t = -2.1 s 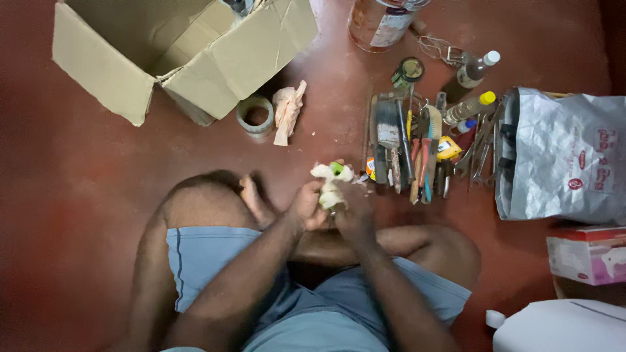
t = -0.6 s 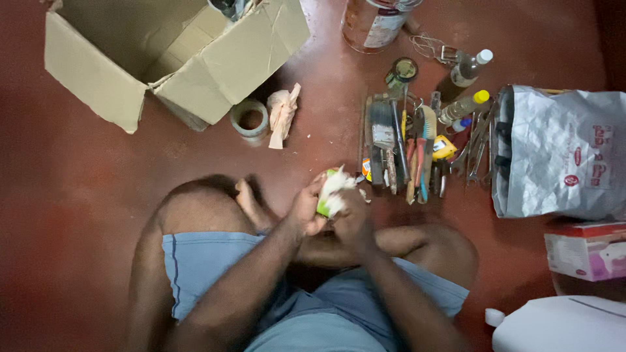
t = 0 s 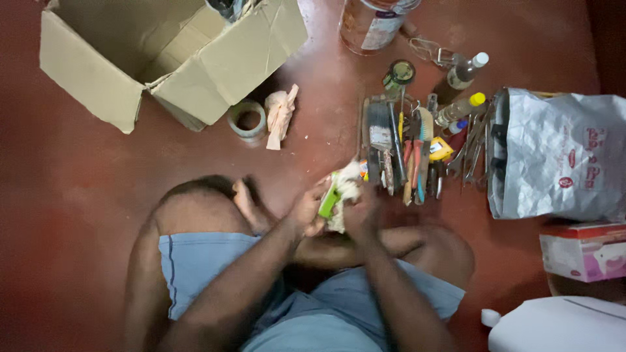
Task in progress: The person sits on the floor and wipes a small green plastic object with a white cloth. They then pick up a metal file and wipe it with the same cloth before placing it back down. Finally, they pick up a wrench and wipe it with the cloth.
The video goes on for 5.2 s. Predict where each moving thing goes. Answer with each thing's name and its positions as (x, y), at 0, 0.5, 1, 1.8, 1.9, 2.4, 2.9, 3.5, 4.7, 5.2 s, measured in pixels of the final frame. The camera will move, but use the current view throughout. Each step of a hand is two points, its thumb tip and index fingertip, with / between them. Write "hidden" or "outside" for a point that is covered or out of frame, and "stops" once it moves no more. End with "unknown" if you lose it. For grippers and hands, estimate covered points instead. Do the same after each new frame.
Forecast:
small green plastic object: (330, 200) (333, 182) (334, 186) (331, 206) (336, 200) (337, 192) (335, 190) hidden (326, 179) (325, 183)
white cloth: (344, 191) (319, 200) (323, 198) (333, 182) (353, 183) (346, 189) (360, 193) (337, 192) (345, 200) (356, 204)
left hand: (326, 179)/(342, 174) (321, 177)/(336, 168) (325, 182)/(340, 175) (337, 200)/(345, 180) (337, 203)/(348, 181) (336, 203)/(345, 179) (332, 194)/(329, 189) (329, 201)/(333, 186) (320, 171)/(325, 170) (318, 176)/(323, 174)
right hand: (346, 198)/(349, 182) (331, 222)/(319, 205) (331, 212)/(327, 200) (348, 198)/(348, 182) (366, 188)/(364, 174) (358, 192)/(359, 179) (374, 186)/(381, 180) (335, 208)/(335, 196) (341, 195)/(350, 182) (369, 182)/(372, 175)

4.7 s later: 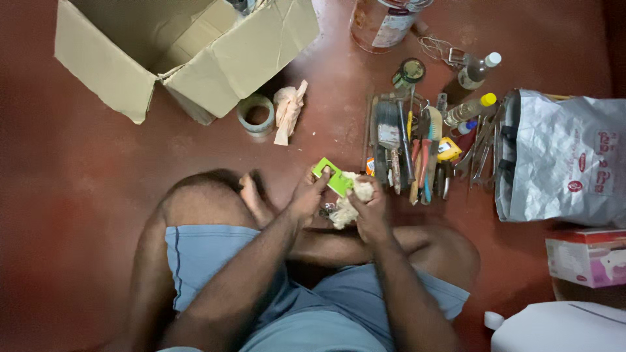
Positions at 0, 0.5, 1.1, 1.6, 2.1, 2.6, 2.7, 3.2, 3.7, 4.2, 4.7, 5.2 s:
white cloth: (351, 198) (362, 203) (343, 202) (354, 199) (345, 205) (345, 210) (345, 210) (346, 209) (342, 200) (339, 211) (340, 207) (344, 202)
left hand: (327, 169)/(331, 168) (325, 174)/(330, 172) (328, 176)/(330, 173) (334, 178)/(330, 168) (335, 181)/(326, 156) (337, 183)/(330, 157) (336, 184)/(331, 157) (333, 179)/(325, 159) (335, 181)/(327, 166) (335, 176)/(330, 163) (326, 167)/(323, 155) (331, 174)/(323, 153)
right hand: (348, 193)/(357, 180) (375, 181)/(379, 174) (354, 197)/(350, 170) (363, 187)/(363, 174) (357, 187)/(356, 173) (354, 191)/(359, 187) (354, 193)/(360, 187) (362, 187)/(360, 183) (349, 196)/(350, 172) (342, 192)/(339, 189) (344, 194)/(345, 185) (350, 191)/(353, 183)

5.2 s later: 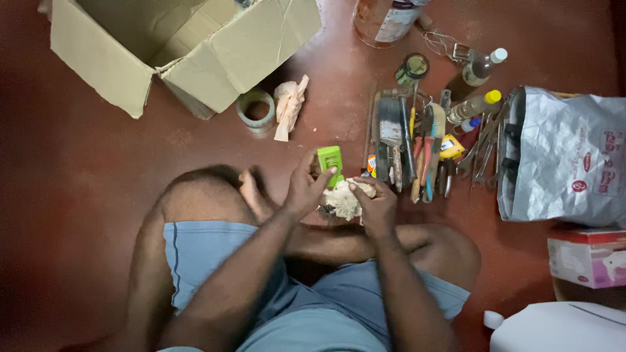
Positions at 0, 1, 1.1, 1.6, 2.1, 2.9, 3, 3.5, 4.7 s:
small green plastic object: (331, 165) (328, 168) (326, 168) (291, 155) (325, 186) (329, 200) stops
white cloth: (345, 199) (338, 204) (345, 201) (393, 195) (385, 193) (374, 195) (370, 197) (367, 195) (364, 195)
roll of clear tape: (256, 110) (256, 110) (256, 110) (256, 110) (256, 110) (256, 110) (256, 110) (254, 109) (233, 119)
left hand: (332, 171)/(324, 149) (328, 166)/(325, 158) (327, 164)/(324, 157) (289, 148)/(291, 146) (325, 183)/(324, 175) (320, 176)/(315, 168) (298, 153)/(289, 146) (249, 129)/(244, 114) (276, 130)/(270, 110)
right hand: (352, 188)/(354, 181) (346, 195)/(348, 184) (356, 190)/(361, 181) (418, 178)/(430, 176) (405, 178)/(417, 174) (387, 178)/(396, 174) (384, 179)/(393, 175) (379, 181)/(387, 173) (372, 181)/(380, 174)

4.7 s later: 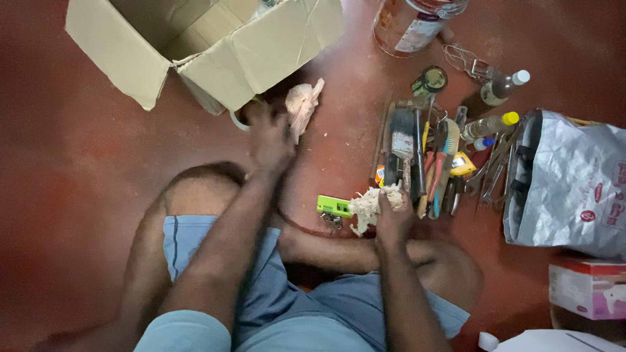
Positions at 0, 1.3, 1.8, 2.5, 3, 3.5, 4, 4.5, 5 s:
white cloth: (372, 206) (378, 201) (385, 190) (370, 191) (374, 180) (376, 178) (377, 184) (368, 193) (370, 198)
long flat metal file: hidden hidden hidden outside outside outside outside outside (294, 81)
paint bucket of wrenches: (413, 24) (413, 24) (413, 24) (413, 24) (440, 12) outside (401, 26) (345, 71) (344, 71)
left hand: (289, 133)/(285, 112) (363, 208)/(382, 192) (341, 168)/(349, 155) (399, 63)/(418, 33) (438, 16)/(444, 5) (428, 17)/(425, 11) (406, 50)/(408, 49) (340, 114)/(351, 104) (275, 70)/(254, 63)
right hand: (381, 193)/(389, 187) (381, 192)/(385, 182) (382, 190)/(393, 176) (364, 194)/(371, 182) (369, 180)/(374, 170) (369, 178)/(375, 171) (372, 180)/(378, 175) (366, 187)/(378, 180) (369, 189)/(373, 182)

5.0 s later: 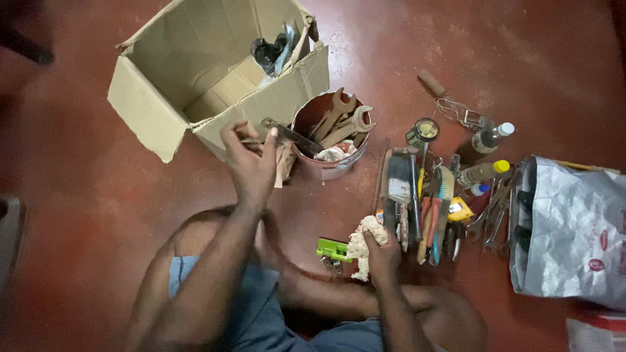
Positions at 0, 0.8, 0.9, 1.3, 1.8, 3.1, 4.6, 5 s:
white cloth: (366, 241) (375, 234) (375, 228) (325, 227) (374, 218) (326, 228) (338, 231) (358, 230)
long flat metal file: (293, 137) (315, 149) (345, 180) (372, 221) (336, 217) hidden (370, 200) (379, 195)
left hand: (275, 135)/(258, 129) (236, 167)/(233, 171) (273, 198)/(273, 202) (321, 229)/(315, 226) (305, 217)/(304, 221) (302, 211)/(299, 212) (303, 225)/(302, 232) (326, 244)/(322, 246)
right hand: (364, 232)/(368, 225) (406, 233)/(391, 237) (396, 231)/(389, 229) (325, 256)/(322, 232) (372, 231)/(383, 211) (329, 241)/(331, 219) (352, 224)/(332, 211) (357, 218)/(353, 214)

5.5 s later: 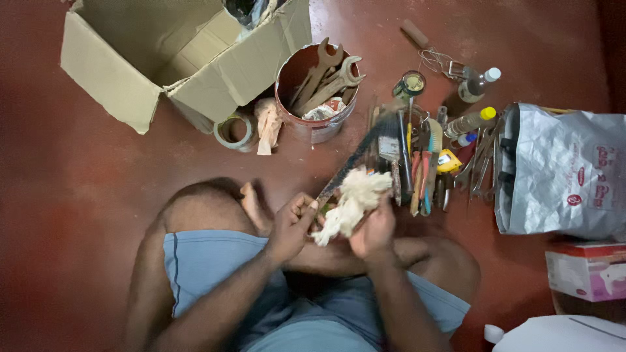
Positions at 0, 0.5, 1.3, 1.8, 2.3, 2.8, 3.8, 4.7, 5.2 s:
white cloth: (354, 199) (378, 189) (362, 188) (382, 185) (408, 177) (408, 175) (374, 191) (360, 192) (357, 194)
long flat metal file: (360, 152) (376, 154) (371, 156) (365, 181) (364, 189) (335, 188) (195, 169) stops
left hand: (316, 206)/(319, 213) (314, 207)/(316, 216) (315, 208)/(314, 217) (307, 224)/(300, 233) (306, 228)/(299, 233) (277, 219)/(277, 215) (154, 162)/(141, 150) (343, 92)/(359, 48) (357, 89)/(349, 63)
right hand: (381, 194)/(359, 180) (379, 186)/(376, 177) (353, 189)/(344, 181) (368, 179)/(372, 167) (400, 167)/(401, 158) (393, 169)/(410, 153) (359, 195)/(365, 181) (346, 205)/(351, 191) (344, 206)/(350, 192)

